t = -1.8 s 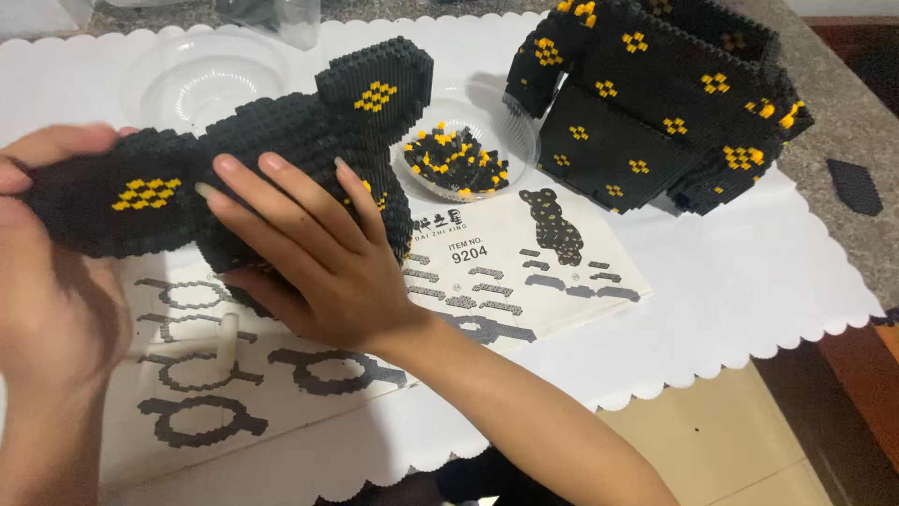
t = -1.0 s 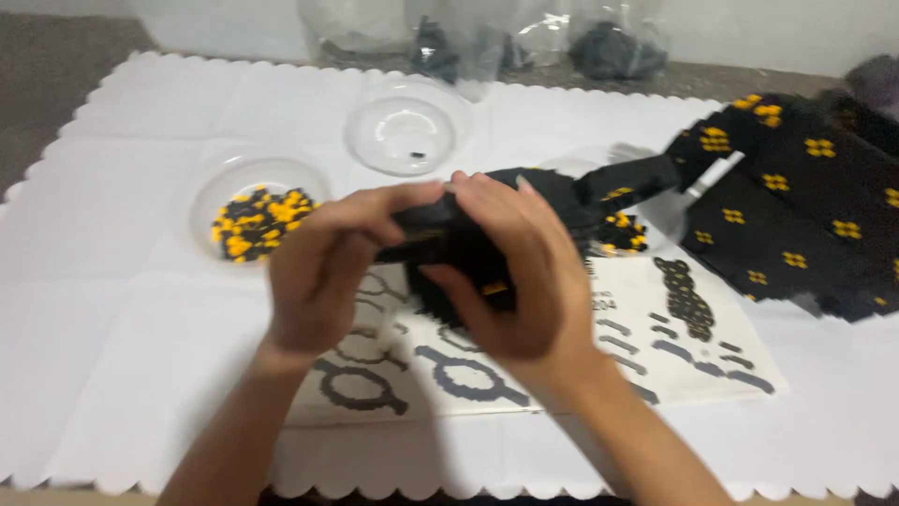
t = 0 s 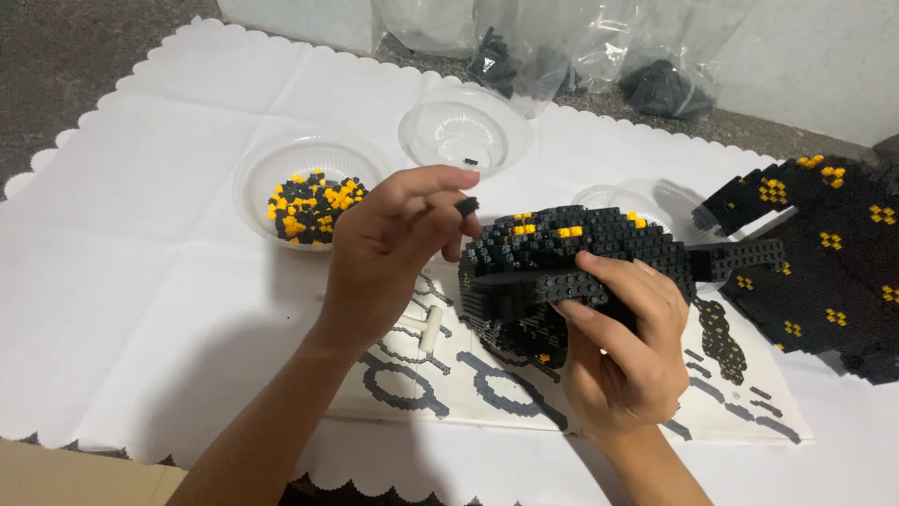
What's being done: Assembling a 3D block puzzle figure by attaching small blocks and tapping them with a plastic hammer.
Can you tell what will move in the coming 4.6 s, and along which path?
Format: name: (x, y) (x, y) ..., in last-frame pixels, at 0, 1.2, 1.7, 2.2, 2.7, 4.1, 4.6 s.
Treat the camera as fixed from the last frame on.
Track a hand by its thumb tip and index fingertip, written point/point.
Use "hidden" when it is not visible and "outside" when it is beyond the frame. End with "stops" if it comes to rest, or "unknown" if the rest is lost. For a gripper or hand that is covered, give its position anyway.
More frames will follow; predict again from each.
black and yellow block figure head with ears: (569, 274) (574, 269) (622, 274) (610, 271) (629, 273) (593, 286) (583, 288)
small black block: (466, 205) hidden hidden hidden hidden (445, 285) (472, 301)
left hand: (451, 210)/(469, 182) (513, 293)/(527, 269) (461, 261)/(458, 255) (435, 279)/(431, 261) (476, 271)/(472, 268) (443, 317)/(419, 317) (464, 319)/(454, 317)
right hand: (588, 307)/(573, 314) (581, 292)/(578, 291) (596, 305)/(540, 285) (592, 295)/(544, 282) (618, 386)/(536, 287) (573, 321)/(569, 315) (564, 315)/(569, 315)

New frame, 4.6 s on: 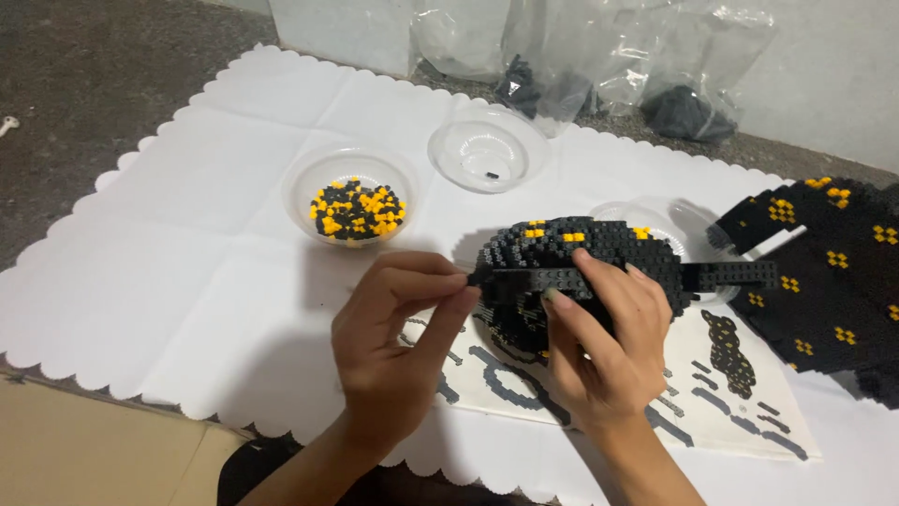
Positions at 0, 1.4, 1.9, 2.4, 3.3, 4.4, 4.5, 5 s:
black and yellow block figure head with ears: (573, 278) (580, 277) (593, 266) (570, 247) (583, 261) (580, 281) stops
small white plastic hammer: (442, 320) (442, 320) (442, 320) (442, 320) (442, 320) (442, 320) (442, 320) (389, 396)
left hand: (468, 295)/(459, 291) (511, 284)/(513, 281) (490, 249)/(475, 250) (480, 191)/(488, 171) (493, 197)/(481, 185) (488, 209)/(479, 193) (493, 213)/(480, 191) (424, 334)/(429, 281)
right hand: (557, 302)/(560, 300) (535, 304)/(537, 282) (537, 259)/(528, 231) (505, 199)/(513, 158) (574, 214)/(586, 199) (545, 227)/(538, 195) (540, 226)/(548, 199) (535, 224)/(537, 188)

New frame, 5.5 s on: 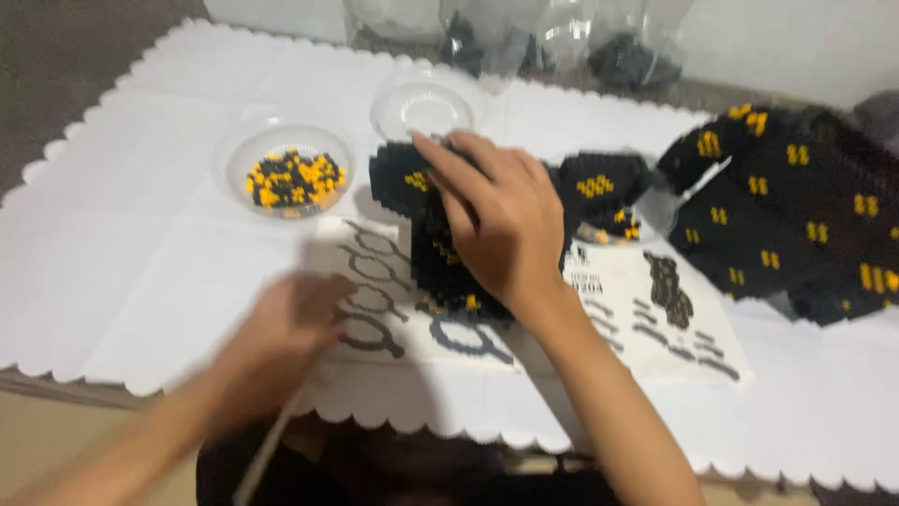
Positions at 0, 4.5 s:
left hand: (344, 328)/(353, 290) (298, 260)/(309, 252)
right hand: (445, 170)/(420, 140) (416, 276)/(426, 278)

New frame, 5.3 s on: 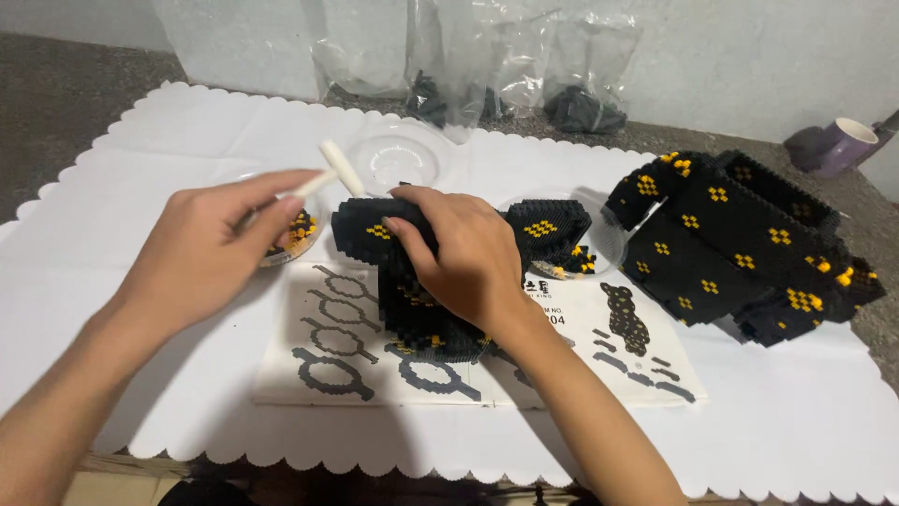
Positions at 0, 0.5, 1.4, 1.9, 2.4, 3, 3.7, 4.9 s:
black and yellow block figure head with ears: (442, 274) (444, 282) (460, 280) (456, 276) (453, 278) (443, 274) (401, 273) (403, 276)
small white plastic hammer: (312, 186) (356, 194) (337, 187) (323, 200) (325, 265) (307, 259) (254, 281) (275, 285)
left hand: (289, 203)/(320, 175) (312, 219)/(346, 176) (342, 207)/(335, 189) (347, 208)/(342, 195) (350, 223)/(345, 191) (338, 221)/(327, 183) (281, 216)/(274, 190) (285, 211)/(280, 197)
right hand: (394, 222)/(399, 195) (392, 228)/(400, 197) (606, 204)/(592, 173) (628, 243)/(612, 214) (674, 212)/(654, 200) (673, 208)/(650, 198) (641, 210)/(625, 204) (558, 266)/(557, 228)

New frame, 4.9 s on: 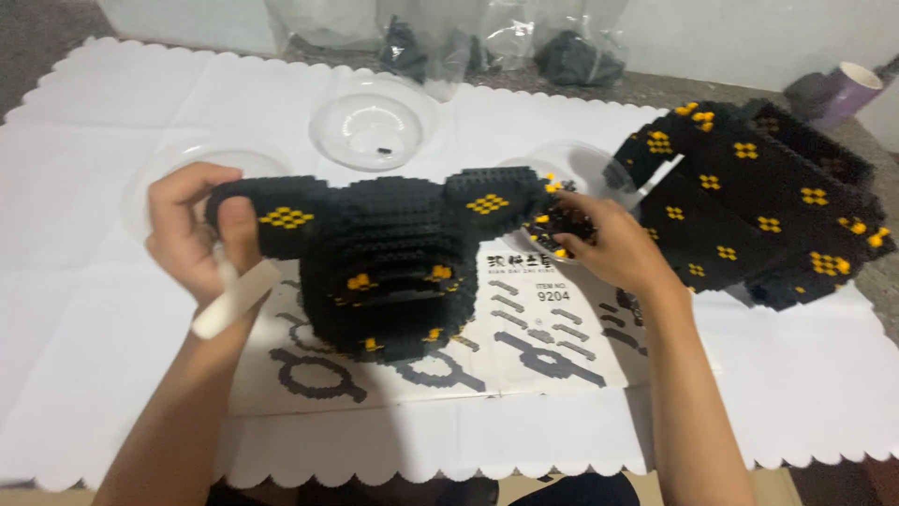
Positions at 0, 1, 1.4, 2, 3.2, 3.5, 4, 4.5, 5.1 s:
black and yellow block figure head with ears: (388, 264) (389, 263) (386, 271) (382, 273) (435, 273) (428, 273) (428, 272) (424, 271) (405, 273)
small white plastic hammer: (229, 288) (226, 309) (33, 211) (244, 315) stops
left hand: (231, 195)/(224, 176) (228, 209)/(223, 184) (98, 164)/(157, 171) (201, 251)/(236, 223) (399, 278)/(384, 232) (398, 278)/(384, 233) (398, 286)/(377, 254) (398, 290)/(370, 255) (317, 313)/(301, 267)
right hand: (559, 237)/(555, 194) (558, 236)/(541, 220) (555, 220)/(546, 201) (468, 150)/(462, 119) (350, 258)/(323, 235) (325, 260)/(311, 244) (352, 278)/(318, 257) (359, 283)/(326, 259) (334, 300)/(311, 283)

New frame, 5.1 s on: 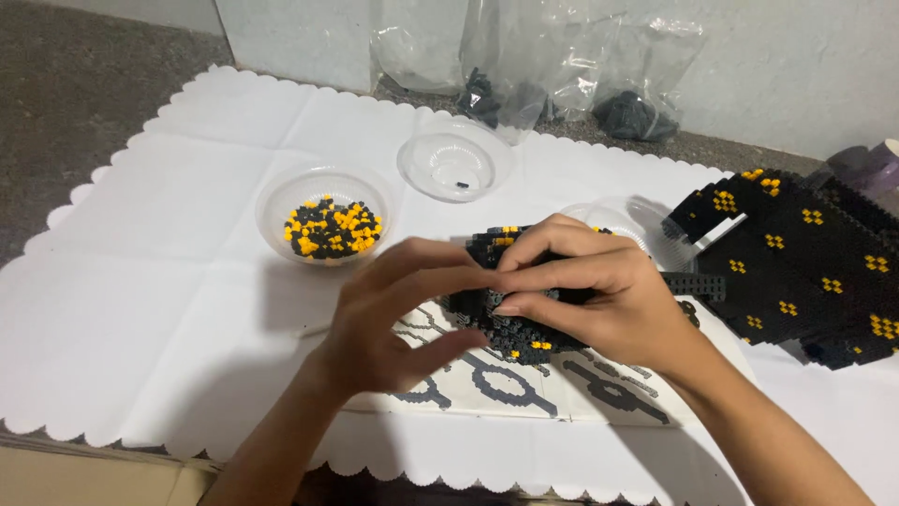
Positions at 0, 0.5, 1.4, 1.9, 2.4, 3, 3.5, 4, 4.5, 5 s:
black and yellow block figure head with ears: (531, 295) (539, 298) (538, 300) (532, 305) (535, 291) (559, 307) (563, 322) (570, 320) stops
small white plastic hammer: (317, 330) (317, 330) (317, 330) (317, 330) (317, 330) (317, 330) (374, 322) (519, 195) (530, 213) (508, 229)
left hand: (493, 318)/(493, 280) (493, 297)/(498, 297) (471, 292)/(480, 302) (470, 287)/(487, 293) (427, 321)/(414, 250) (516, 330)/(477, 284) (349, 324)/(350, 308) (443, 202)/(475, 191) (444, 222)/(476, 194) (433, 220)/(466, 193)
right hand: (509, 309)/(490, 294) (508, 316)/(526, 260) (508, 319)/(517, 266) (504, 314)/(512, 253) (490, 272)/(481, 194) (507, 257)/(527, 247) (505, 270)/(483, 229) (512, 264)/(495, 230) (513, 265)/(511, 236) (514, 265)/(494, 218)

